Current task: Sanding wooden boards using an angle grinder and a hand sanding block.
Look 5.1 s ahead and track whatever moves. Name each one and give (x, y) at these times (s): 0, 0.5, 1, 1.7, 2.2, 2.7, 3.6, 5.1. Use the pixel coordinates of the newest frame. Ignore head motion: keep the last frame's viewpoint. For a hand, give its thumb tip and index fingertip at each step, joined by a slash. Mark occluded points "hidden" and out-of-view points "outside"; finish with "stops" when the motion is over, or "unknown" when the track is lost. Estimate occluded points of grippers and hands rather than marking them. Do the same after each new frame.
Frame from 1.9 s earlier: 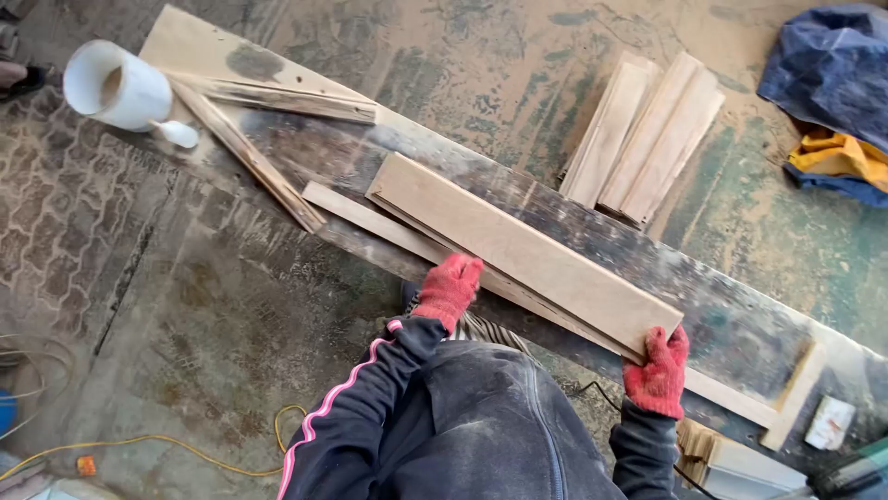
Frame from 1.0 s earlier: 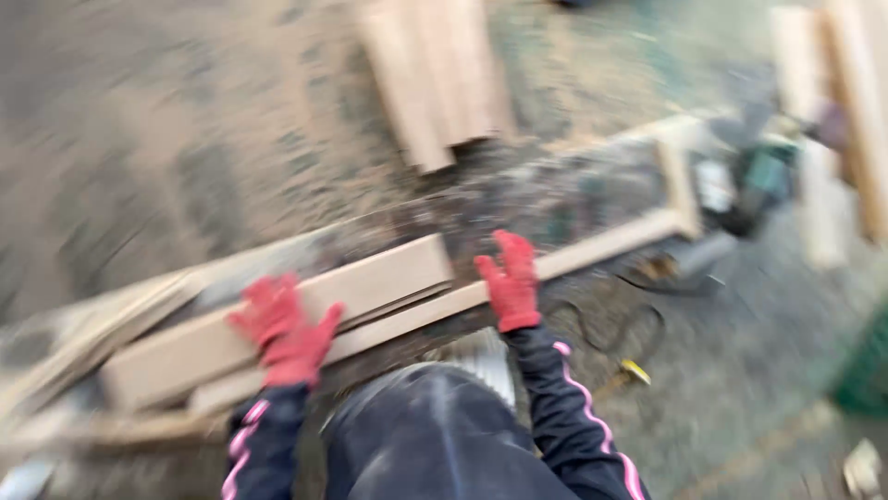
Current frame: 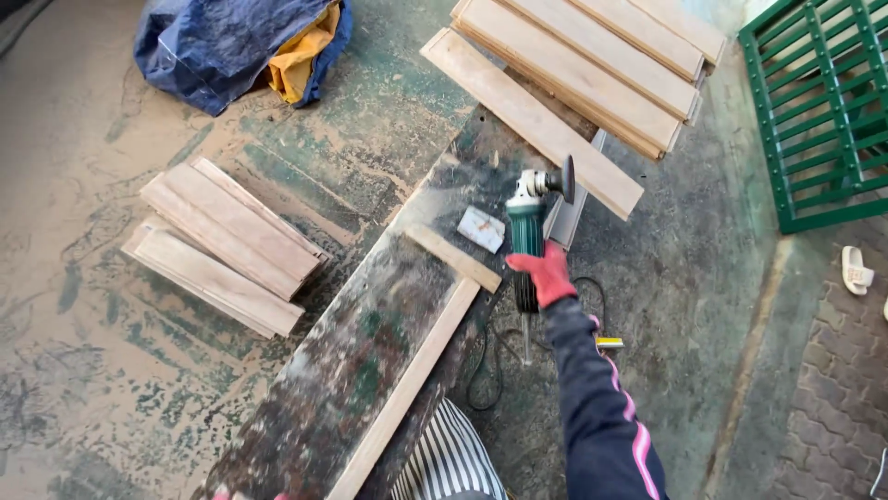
green angle grinder: (526, 233) outside outside outside outside outside outside outside
left hand: (288, 493)/(250, 473) outside outside outside outside outside outside outside
right hand: (514, 262)/(521, 247) outside outside outside outside outside outside outside

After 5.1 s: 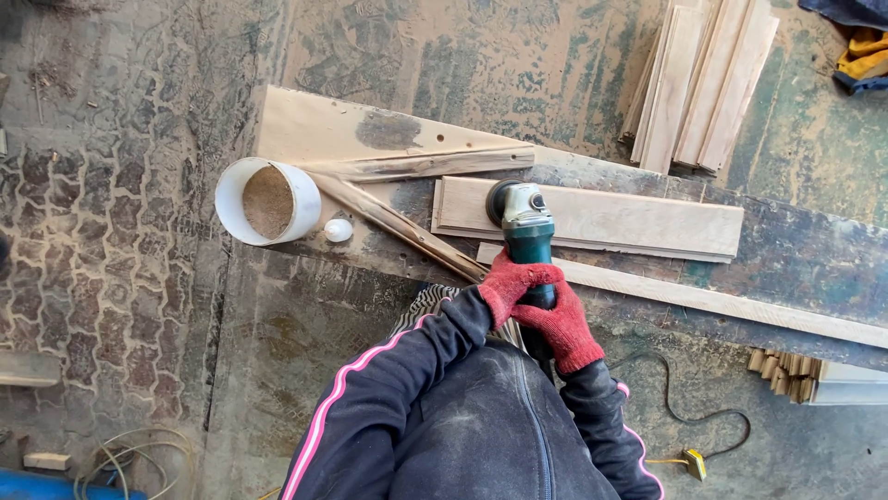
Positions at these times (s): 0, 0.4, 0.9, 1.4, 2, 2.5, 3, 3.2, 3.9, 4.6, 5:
light wooden board: (586, 219) (586, 219) (586, 219) (586, 219) (586, 219) (586, 219) (558, 208) (549, 220) (555, 214) stops
green angle grinder: (529, 250) (496, 249) (537, 248) (502, 246) (497, 243) (597, 256) (684, 325) (668, 321) (577, 271) (626, 256) (589, 252)
left hand: (563, 271)/(538, 251) (528, 270)/(504, 253) (573, 271)/(547, 253) (536, 259)/(511, 245) (527, 257)/(505, 244) (634, 296)/(608, 250) (538, 202)/(529, 167) (522, 208)/(519, 180) (505, 196)/(507, 169) stops
right hand: (505, 316)/(529, 289) (476, 314)/(497, 279) (513, 312)/(538, 291) (486, 309)/(509, 282) (481, 310)/(505, 282) (546, 311)/(575, 276) (635, 351)/(660, 324) (622, 342)/(648, 323) (540, 303)/(571, 281) (584, 284)/(613, 264) (556, 284)/(582, 249)

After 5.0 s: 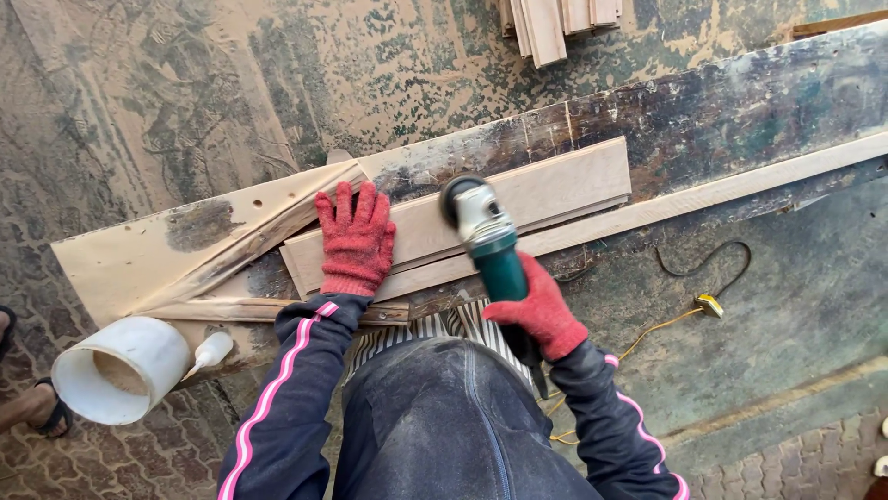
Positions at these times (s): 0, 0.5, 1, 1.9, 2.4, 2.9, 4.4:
green angle grinder: (497, 264) (639, 216) (542, 255) (568, 258) (563, 244) (513, 249) (529, 256)
right hand: (470, 322)/(494, 256) (606, 249)/(632, 222) (513, 298)/(540, 253) (532, 301)/(562, 260) (527, 292)/(555, 247) (488, 305)/(513, 236) (495, 306)/(525, 252)

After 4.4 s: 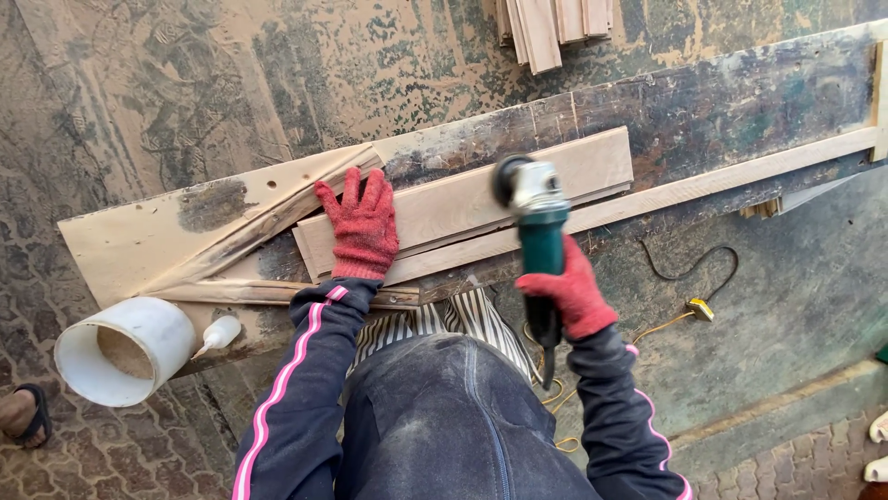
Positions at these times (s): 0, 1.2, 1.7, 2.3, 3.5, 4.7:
green angle grinder: (541, 240) (634, 222) (662, 216) (625, 221) (658, 201) (653, 216)
right hand: (508, 288)/(535, 237) (596, 255)/(624, 219) (625, 245)/(654, 217) (591, 257)/(620, 225) (621, 237)/(649, 204) (617, 250)/(648, 218)

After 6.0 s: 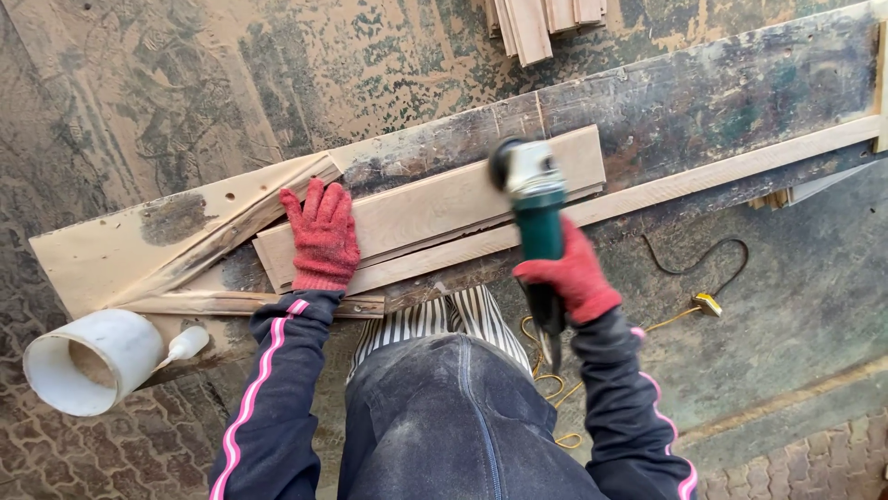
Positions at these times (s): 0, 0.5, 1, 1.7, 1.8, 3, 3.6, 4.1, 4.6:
light wooden board: (431, 208) (434, 211) (428, 210) (434, 202) (427, 204) (532, 63) (467, 208) (447, 218) (426, 220)
green angle grinder: (538, 225) (484, 243) (616, 221) (519, 245) (596, 221) (786, 356) (783, 337) (767, 350) (763, 378)
left hand: (353, 215)/(350, 191) (359, 222)/(358, 197) (353, 215)/(353, 193) (354, 214)/(354, 191) (352, 212)/(352, 190) (530, 78)/(531, 62) (438, 222)/(426, 224) (427, 222)/(399, 202) (399, 224)/(369, 190)
right hand: (509, 277)/(535, 219) (465, 298)/(486, 229) (576, 254)/(606, 218) (499, 300)/(517, 232) (560, 264)/(588, 214) (751, 386)/(773, 328) (754, 358)/(758, 285) (748, 389)/(758, 317) (741, 416)/(755, 342)

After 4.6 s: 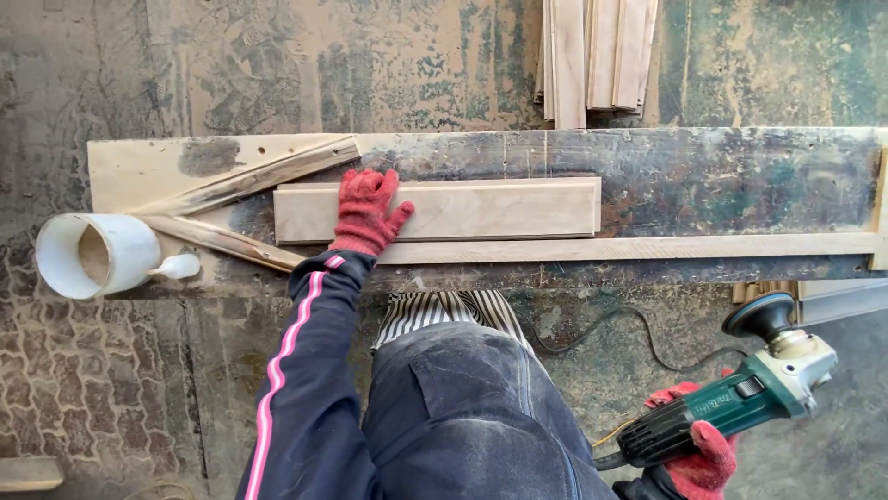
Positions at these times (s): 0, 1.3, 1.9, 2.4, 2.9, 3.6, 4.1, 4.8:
light wooden board: (437, 210) (429, 188) (433, 186) (460, 191) (469, 195) (501, 178) (597, 143) (619, 174)
green angle grinder: (728, 403) (455, 232) (529, 214) (552, 208) (561, 228) (621, 273) (683, 285) (672, 224)
left hand: (413, 209)/(394, 172) (369, 182)/(366, 155) (374, 182)/(367, 157) (397, 181)/(388, 156) (408, 185)/(400, 160) (469, 209)/(464, 164) (563, 174)/(562, 132) (568, 179)/(568, 146)
right hand: (700, 434)/(727, 371) (418, 263)/(457, 231) (490, 238)/(523, 213) (529, 229)/(549, 202) (538, 249)/(557, 220) (601, 280)/(611, 266) (656, 292)/(673, 275) (643, 233)/(669, 221)

